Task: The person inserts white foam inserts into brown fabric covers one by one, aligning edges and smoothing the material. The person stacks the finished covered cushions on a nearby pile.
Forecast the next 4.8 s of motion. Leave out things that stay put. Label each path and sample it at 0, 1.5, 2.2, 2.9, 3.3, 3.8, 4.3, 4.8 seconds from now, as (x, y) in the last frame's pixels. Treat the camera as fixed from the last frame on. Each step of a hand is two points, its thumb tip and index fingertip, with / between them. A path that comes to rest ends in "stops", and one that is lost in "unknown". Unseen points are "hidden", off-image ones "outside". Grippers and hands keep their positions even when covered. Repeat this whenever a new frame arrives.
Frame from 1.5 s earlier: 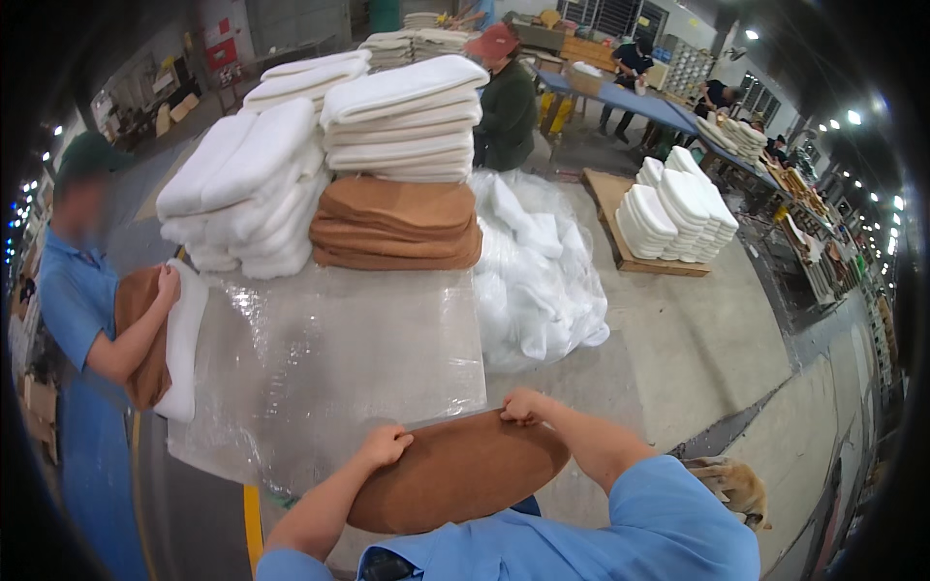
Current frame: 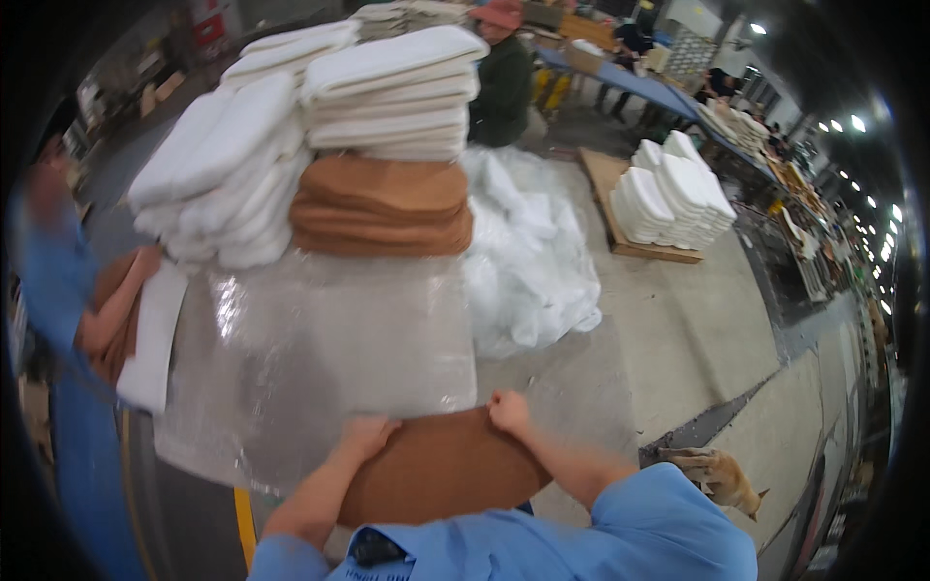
white foam cushion with brown fabric cover: (445, 468) (444, 484) (445, 483) (430, 470) (449, 339) (409, 424) (438, 468) (448, 471)
left hand: (397, 424)/(384, 427) (328, 454)/(332, 469) (346, 485)/(333, 494) (319, 432)/(340, 445) (383, 307)/(407, 300) (403, 391)/(421, 402) (413, 431)/(405, 438) (425, 439)/(414, 432)
right hand: (488, 402)/(491, 404) (518, 409)/(514, 426) (512, 445)/(534, 454) (495, 423)/(497, 436) (473, 404)/(466, 400) (535, 365)/(520, 348) (531, 397)/(515, 394) (456, 411)/(460, 409)

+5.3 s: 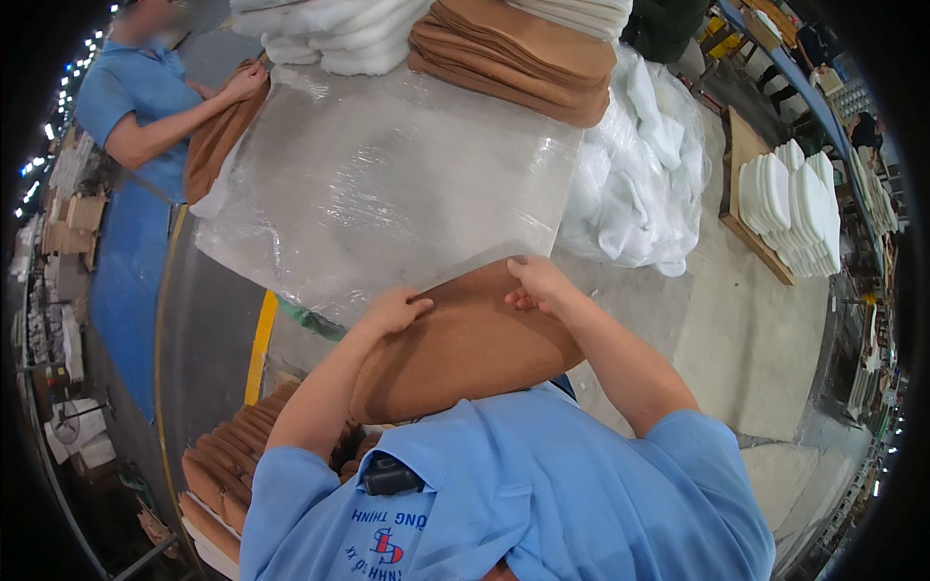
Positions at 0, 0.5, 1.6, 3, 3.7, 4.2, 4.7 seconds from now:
white foam cushion with brown fabric cover: (468, 343) (473, 334) (475, 349) (469, 276) (513, 266) (505, 264) (506, 246)
left hand: (432, 299)/(423, 299) (426, 282)/(419, 292) (372, 350)/(361, 363) (323, 334)/(355, 320) (466, 301)/(461, 286) (473, 210)/(477, 206) (497, 183)/(483, 153)
right hand: (510, 257)/(504, 266) (509, 255)/(511, 274) (526, 285)/(555, 303) (545, 186)/(552, 162) (552, 192)/(555, 182) (514, 185)/(549, 150) (509, 127)/(511, 114)

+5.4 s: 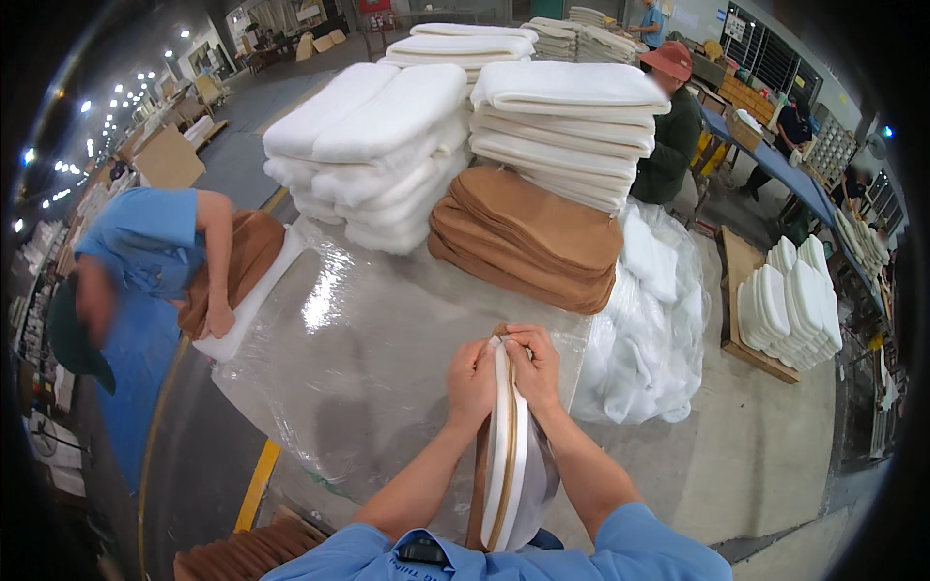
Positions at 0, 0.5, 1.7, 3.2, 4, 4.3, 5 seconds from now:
white foam cushion with brown fabric cover: (509, 443) (508, 419) (500, 426) (522, 418) (494, 505) (524, 535) (569, 526)
left hand: (485, 346)/(492, 344) (481, 275)/(492, 262) (468, 318)/(470, 318) (500, 316)/(519, 318) (513, 565)/(455, 499) (508, 536)/(522, 500) (579, 525)/(566, 519)
right hand: (509, 341)/(510, 339) (516, 258)/(487, 259) (481, 310)/(477, 303) (531, 363)/(553, 310) (500, 445)/(490, 437) (543, 513)/(546, 496) (597, 510)/(587, 502)

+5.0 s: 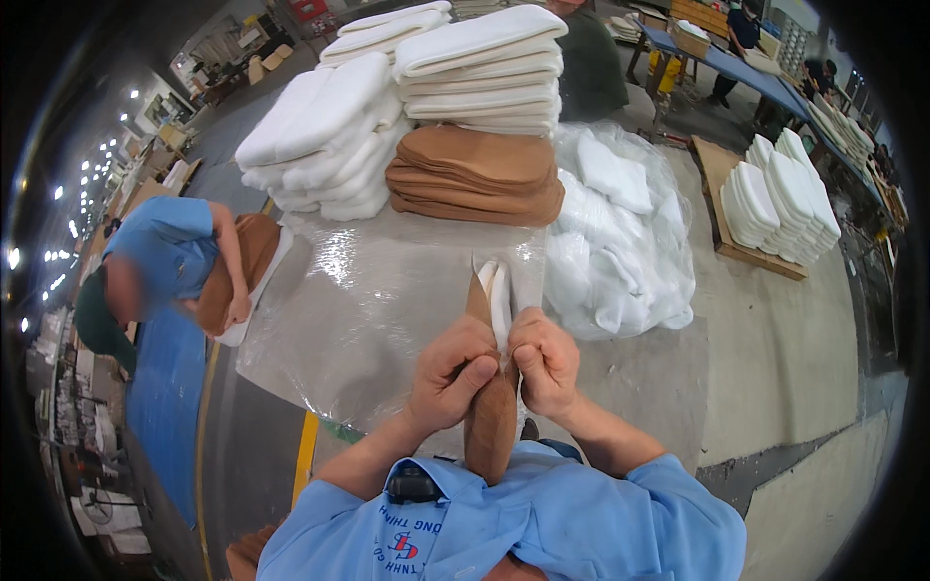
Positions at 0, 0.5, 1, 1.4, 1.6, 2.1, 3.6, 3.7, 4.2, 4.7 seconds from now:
white foam cushion with brown fabric cover: (493, 372) (490, 353) (420, 362) (430, 368) (448, 356) (448, 357) (410, 334) (410, 333) stops
left hand: (495, 364)/(491, 367) (480, 346)/(487, 352) (397, 411)/(379, 375) (343, 279)/(365, 273) (365, 268)/(390, 263) (367, 274)/(395, 268) (390, 279)/(386, 272) (392, 282)/(385, 273) (351, 281)/(356, 273) (391, 243)/(416, 252)
right hand: (511, 350)/(511, 351) (487, 369)/(486, 344) (446, 355)/(425, 316) (393, 343)/(410, 319) (428, 284)/(435, 285) (389, 272)/(385, 270) (399, 277)/(397, 277) (398, 277)/(395, 276) (385, 277)/(384, 283) (387, 287)/(387, 292)

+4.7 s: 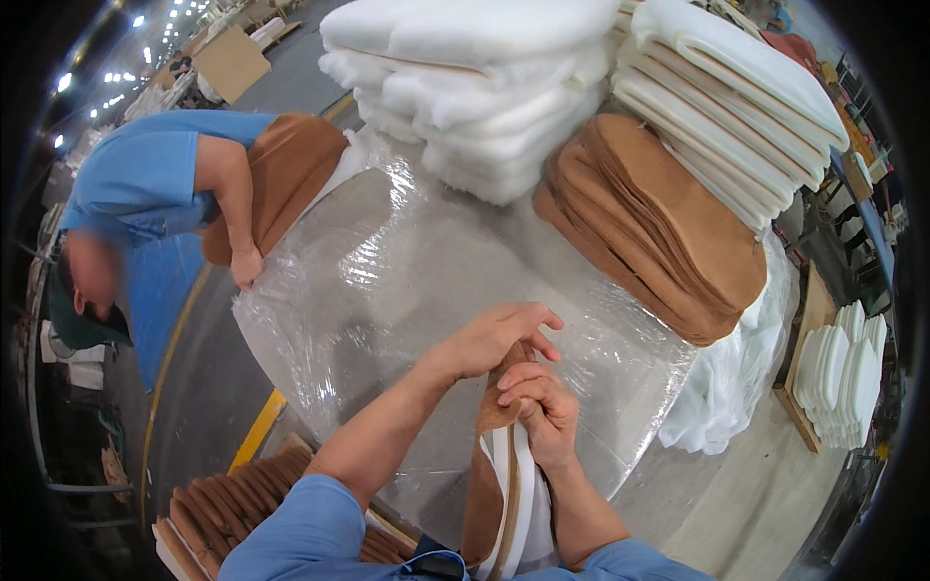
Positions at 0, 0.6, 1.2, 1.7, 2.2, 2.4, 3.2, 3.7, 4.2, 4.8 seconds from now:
white foam cushion with brown fabric cover: (507, 472) (519, 453) (509, 460) (510, 460) (469, 444) (495, 454) (519, 503) (539, 507) (548, 529) (568, 539)
left hand: (537, 305)/(558, 322) (488, 270)/(491, 246) (509, 265)/(502, 244) (508, 261)/(549, 273) (374, 309)/(390, 313) (308, 380)/(329, 374) (427, 567)/(425, 506) (632, 448)/(654, 413) (659, 454)/(667, 451) (647, 447)/(650, 446)
right hand: (510, 401)/(501, 398) (551, 240)/(505, 213) (534, 275)/(514, 236) (498, 348)/(497, 336) (640, 435)/(615, 407) (647, 472)/(604, 451) (658, 412)/(659, 384) (654, 444)/(646, 439) (654, 460)/(636, 470) (642, 468)/(641, 470)

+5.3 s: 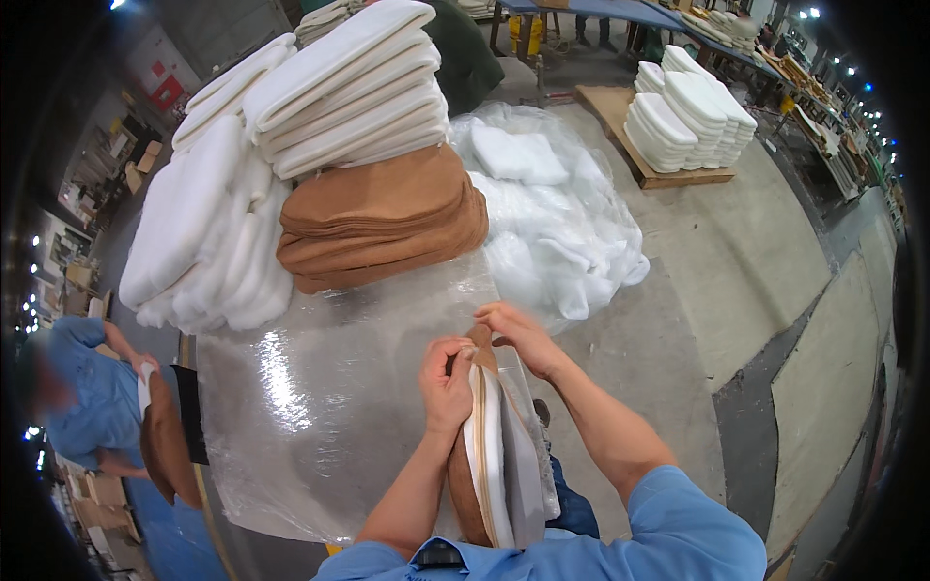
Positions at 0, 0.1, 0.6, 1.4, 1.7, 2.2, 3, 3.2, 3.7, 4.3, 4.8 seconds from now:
white foam cushion with brown fabric cover: (494, 443) (488, 444) (478, 445) (458, 437) (457, 434) (458, 439) (471, 443) (479, 445) (506, 481) (495, 481) (531, 458)
left hand: (469, 350)/(469, 347) (467, 352)/(466, 349) (456, 356)/(457, 354) (407, 272)/(438, 281) (446, 253)/(453, 247) (439, 297)/(437, 281) (407, 479)/(400, 470) (406, 510)/(398, 484) (440, 533)/(421, 499) (491, 447)/(475, 428) (515, 409)/(503, 413)
right hand: (490, 313)/(478, 328) (477, 321)/(461, 331) (491, 298)/(463, 325) (490, 277)/(451, 277) (479, 265)/(465, 253) (431, 273)/(442, 252) (546, 357)/(526, 354) (571, 346)/(538, 354) (615, 389)/(564, 406) (565, 455)/(548, 454) (573, 411)/(556, 401)

